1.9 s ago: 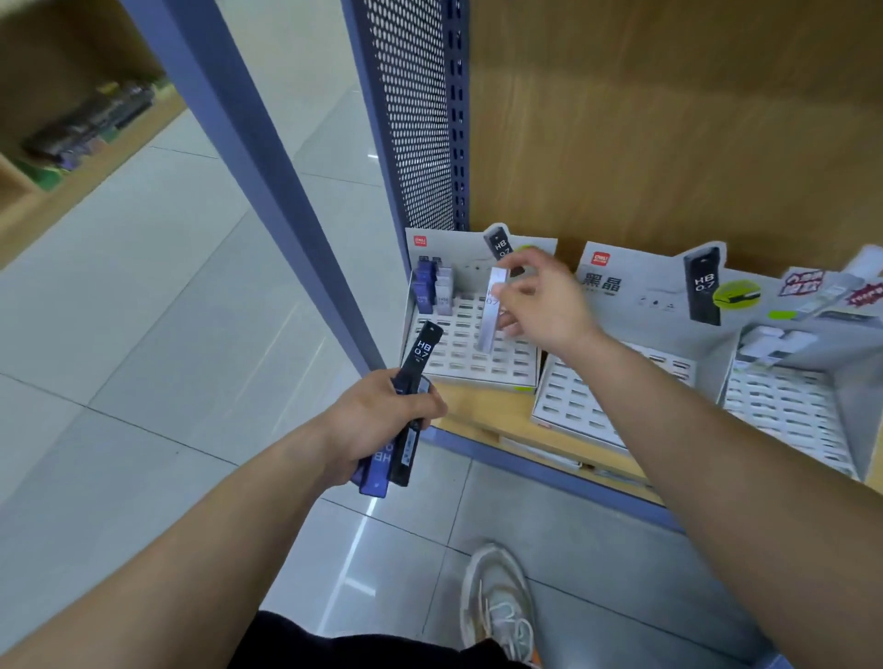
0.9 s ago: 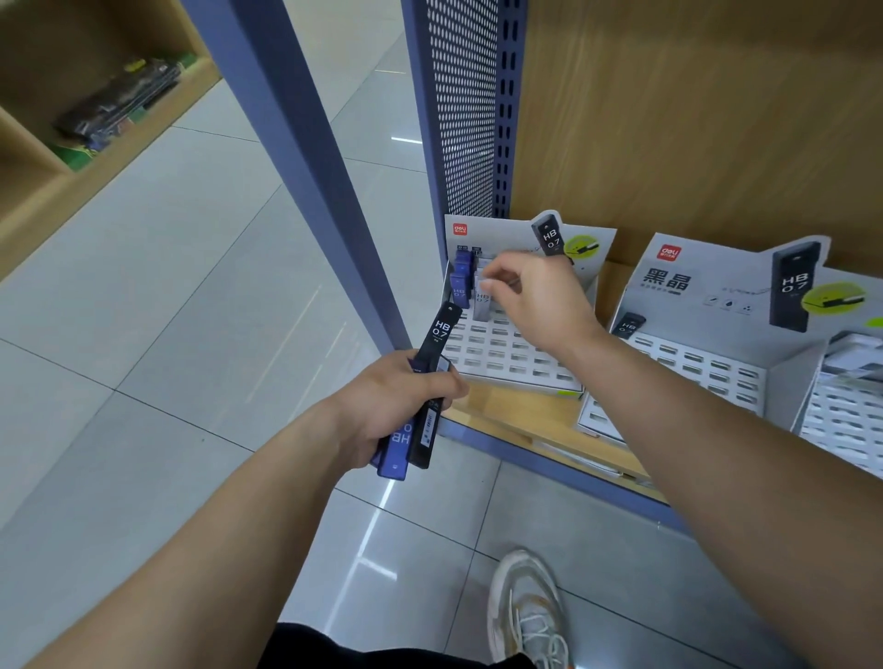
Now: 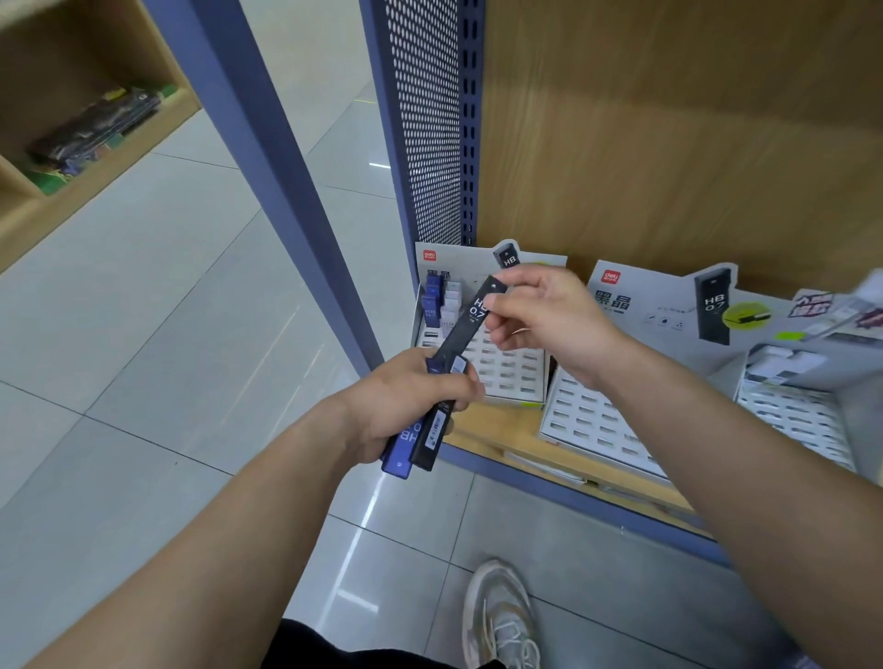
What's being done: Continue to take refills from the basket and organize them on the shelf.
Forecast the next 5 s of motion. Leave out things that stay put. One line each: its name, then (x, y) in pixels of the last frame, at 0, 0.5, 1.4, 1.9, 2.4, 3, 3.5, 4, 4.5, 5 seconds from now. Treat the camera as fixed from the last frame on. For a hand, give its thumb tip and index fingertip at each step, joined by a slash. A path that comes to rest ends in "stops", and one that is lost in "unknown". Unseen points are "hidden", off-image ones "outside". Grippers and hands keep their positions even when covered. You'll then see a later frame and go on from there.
black HB refill case: (468, 324) (514, 301) (481, 297) (475, 292) stops
black HB refill case: (437, 418) (412, 407) (439, 393) (436, 387) (449, 365) (509, 354) (526, 341) (529, 340) (493, 293) (481, 299)
blue HB refill case: (407, 439) (388, 433) (415, 421) (413, 417) (431, 398) (459, 377) (451, 383) (431, 386) (424, 395) (420, 399)
left hand: (481, 395)/(467, 393) (446, 379)/(440, 386) (468, 360)/(459, 373) (465, 355)/(464, 363) (476, 326)/(473, 334) (515, 303)/(501, 317) (508, 307)/(507, 311) (472, 298)/(475, 337) (456, 342)/(452, 352) (453, 344)/(453, 353)
right hand: (486, 301)/(484, 284) (525, 278)/(521, 278) (492, 292)/(491, 281) (490, 277)/(478, 273) (490, 318)/(489, 308) (500, 368)/(501, 343) (504, 346)/(508, 316) (527, 321)/(506, 328) (498, 274)/(493, 261) (494, 288)/(488, 279)

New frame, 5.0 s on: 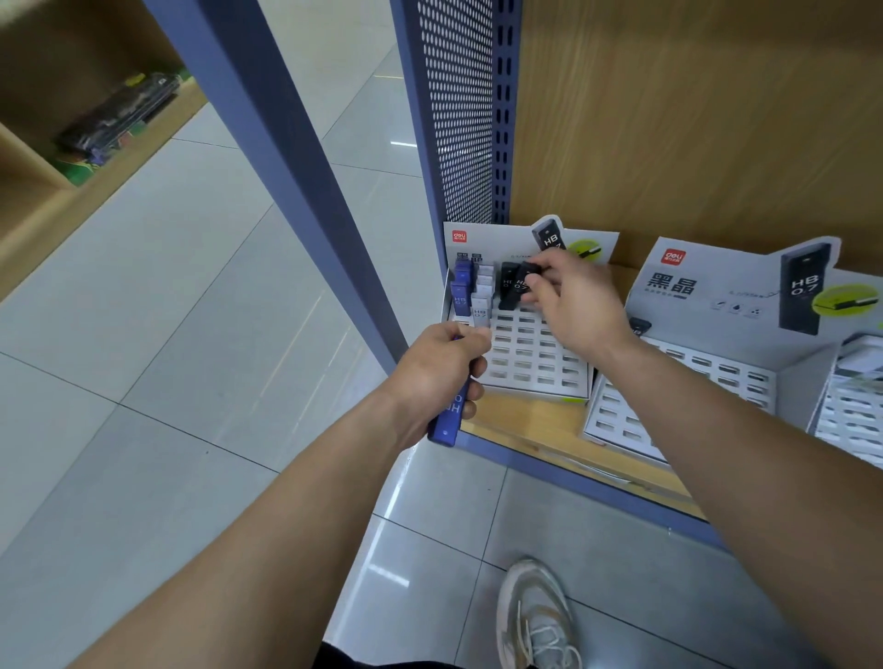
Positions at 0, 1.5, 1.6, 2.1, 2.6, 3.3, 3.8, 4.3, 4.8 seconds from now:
blue HB refill case: (453, 400) (557, 355) (558, 353) (579, 350) (583, 301) (464, 305) (459, 303) stops
blue HB refill case: hidden hidden hidden (499, 398) (451, 394) (425, 427) (420, 407) stops
left hand: (488, 338)/(488, 349) (584, 277)/(585, 312) (570, 264)/(590, 311) (559, 276)/(556, 306) (487, 336)/(490, 346) (467, 389)/(464, 408) (428, 363)/(453, 388) (434, 368)/(449, 379) (435, 371)/(448, 383)
right hand: (532, 273)/(525, 263) (538, 381)/(568, 379) (544, 385)/(566, 378) (574, 371)/(568, 363) (632, 283)/(633, 273) (474, 285)/(470, 276) (466, 285)/(462, 279) (466, 283)/(462, 274) (472, 281)/(467, 271)

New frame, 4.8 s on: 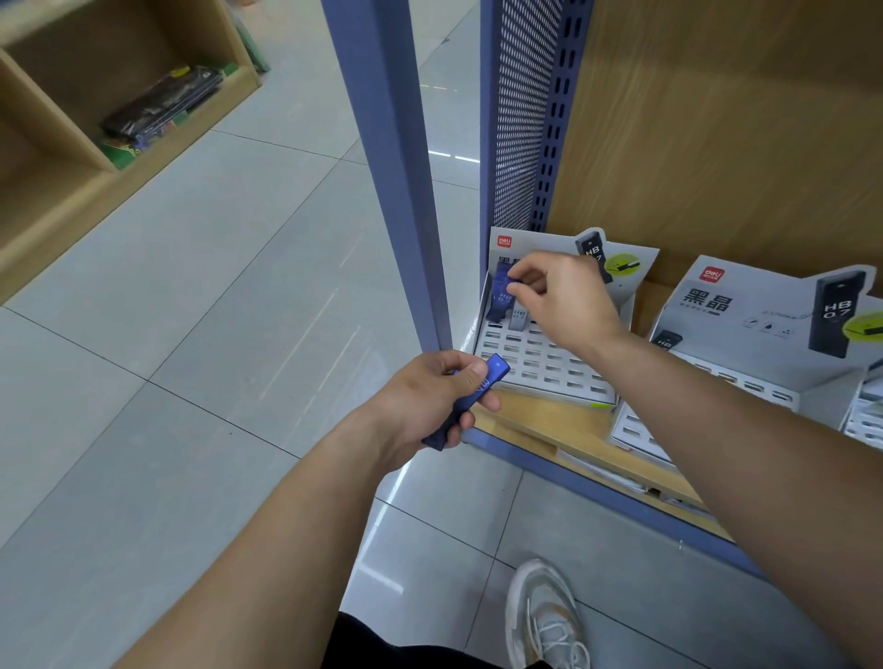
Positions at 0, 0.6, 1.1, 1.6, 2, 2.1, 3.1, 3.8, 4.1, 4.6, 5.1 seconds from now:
blue HB refill case: (468, 399) (467, 393) (495, 368) (532, 320) (498, 309) (498, 308) (496, 314) (498, 322) stops
blue HB refill case: hidden hidden (459, 417) (459, 411) (445, 414) (449, 409) (463, 394) (658, 384) (801, 387) (716, 351) (706, 354)
left hand: (480, 363)/(490, 377) (473, 362)/(489, 374) (495, 346)/(507, 357) (470, 386)/(488, 391) (467, 378)/(481, 389) (464, 384)/(481, 389) (476, 381)/(490, 380) (654, 399)/(670, 374) (676, 404)/(673, 380) (640, 397)/(636, 356) (634, 405)/(633, 370)
right hand: (515, 283)/(511, 273) (504, 293)/(501, 287) (525, 288)/(515, 305) (555, 289)/(558, 285) (512, 292)/(510, 287) (513, 295)/(510, 289) (496, 298)/(496, 304) (690, 359)/(685, 346) (830, 364)/(830, 357) (736, 346)/(731, 340) (720, 351)/(712, 347)

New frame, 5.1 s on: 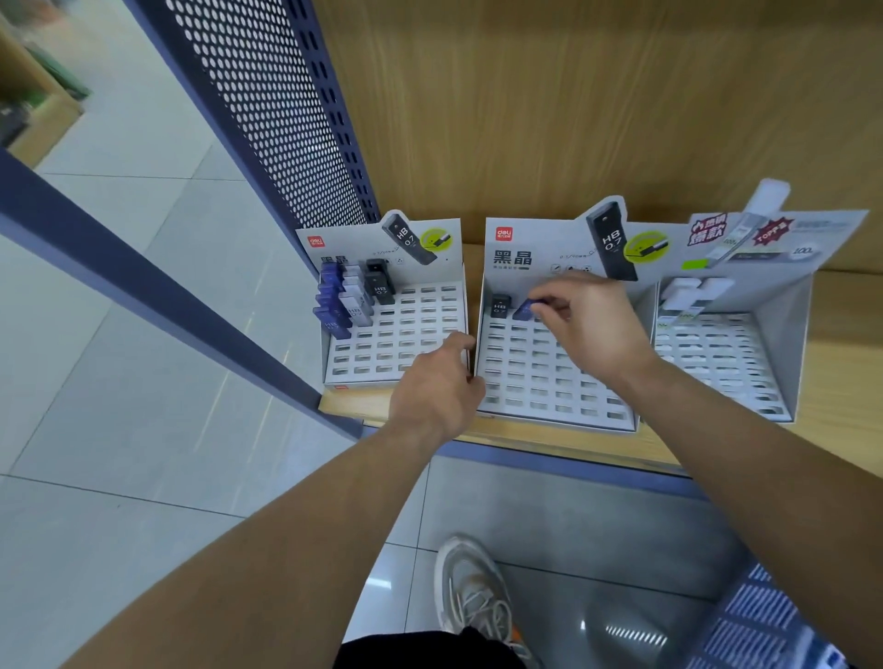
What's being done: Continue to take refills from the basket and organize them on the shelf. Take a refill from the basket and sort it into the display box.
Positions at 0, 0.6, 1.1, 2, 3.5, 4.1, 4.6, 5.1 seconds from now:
blue plastic shopping basket: (780, 628) (780, 628) outside outside stops
bunch of assorted refill cases: hidden hidden hidden (800, 661) (779, 667) (798, 665) outside outside
left hand: (477, 374)/(474, 340) (475, 362)/(464, 333) outside/(850, 542) outside/(765, 608) outside/(758, 634) outside/(768, 623) outside/(769, 625) outside/(769, 626)
right hand: (538, 304)/(531, 302) (546, 318)/(556, 315) outside outside outside outside outside outside

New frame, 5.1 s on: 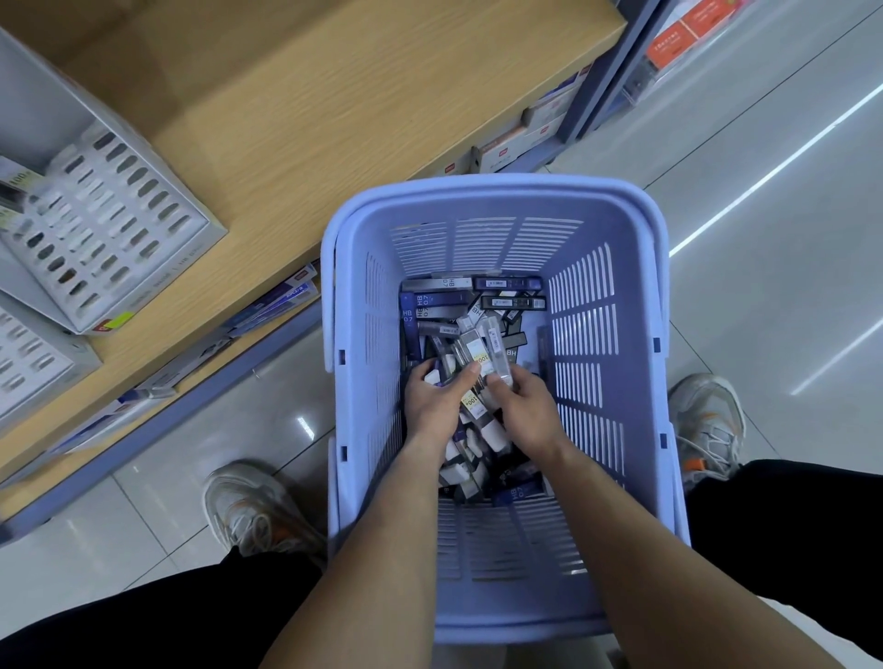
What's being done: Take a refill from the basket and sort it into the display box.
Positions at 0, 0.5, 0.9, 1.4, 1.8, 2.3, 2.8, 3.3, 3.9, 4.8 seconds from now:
bunch of assorted refill cases: (464, 393) (462, 389) (459, 395) (464, 399) (465, 402) (375, 483) (287, 584) (155, 610) outside outside
translucent refill case: (497, 349) (493, 354) (494, 358) (487, 360) (524, 341) (568, 348) (583, 371) (511, 406) outside outside
white-capped refill case with yellow label: hidden hidden hidden hidden hidden (403, 471) (325, 557) (210, 572) outside outside
left hand: (480, 365)/(438, 361) (479, 366)/(452, 363) (469, 372)/(456, 372) (485, 368)/(476, 363) (495, 365)/(465, 361) (411, 428)/(394, 404) (339, 526)/(333, 480) (184, 535)/(190, 506) outside outside
right hand: (491, 372)/(478, 373) (495, 375)/(483, 381) (498, 376)/(487, 391) (490, 389)/(499, 418) (545, 361)/(532, 328) (596, 285)/(605, 341) (574, 265)/(382, 376) (402, 295)/(380, 412) outside outside

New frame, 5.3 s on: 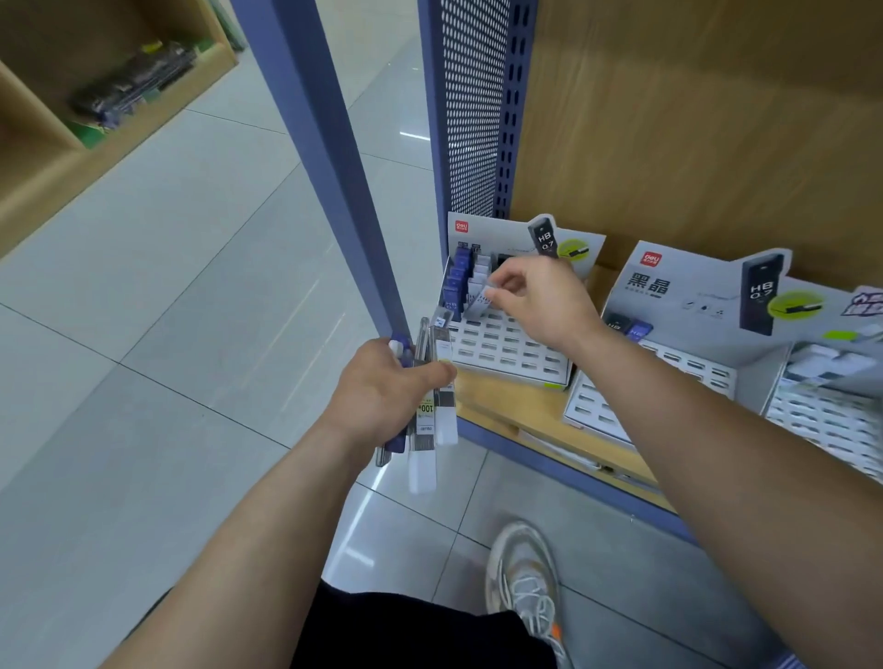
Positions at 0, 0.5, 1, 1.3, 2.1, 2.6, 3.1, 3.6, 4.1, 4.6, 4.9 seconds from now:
bunch of assorted refill cases: (424, 397) (424, 397) (445, 382) (468, 374) (580, 354) (689, 422) (739, 432) (739, 436) (734, 435) (772, 455) (862, 517)
white-capped refill case with yellow label: (444, 393) (446, 393) (465, 376) (495, 358) (680, 328) outside (878, 391) (846, 371) (861, 372) outside outside
left hand: (453, 359)/(434, 366) (454, 356)/(432, 362) (473, 342)/(464, 345) (499, 330)/(500, 338) (618, 313)/(609, 314) (726, 403)/(713, 398) (776, 412)/(757, 399) (779, 413)/(758, 396) (773, 414)/(750, 397) (822, 429)/(804, 416) outside
right hand: (488, 288)/(488, 286) (481, 279)/(473, 280) (498, 275)/(494, 288) (485, 368)/(493, 319) (681, 341)/(685, 314) outside outside (875, 375)/(844, 352) (882, 371)/(881, 355) outside outside

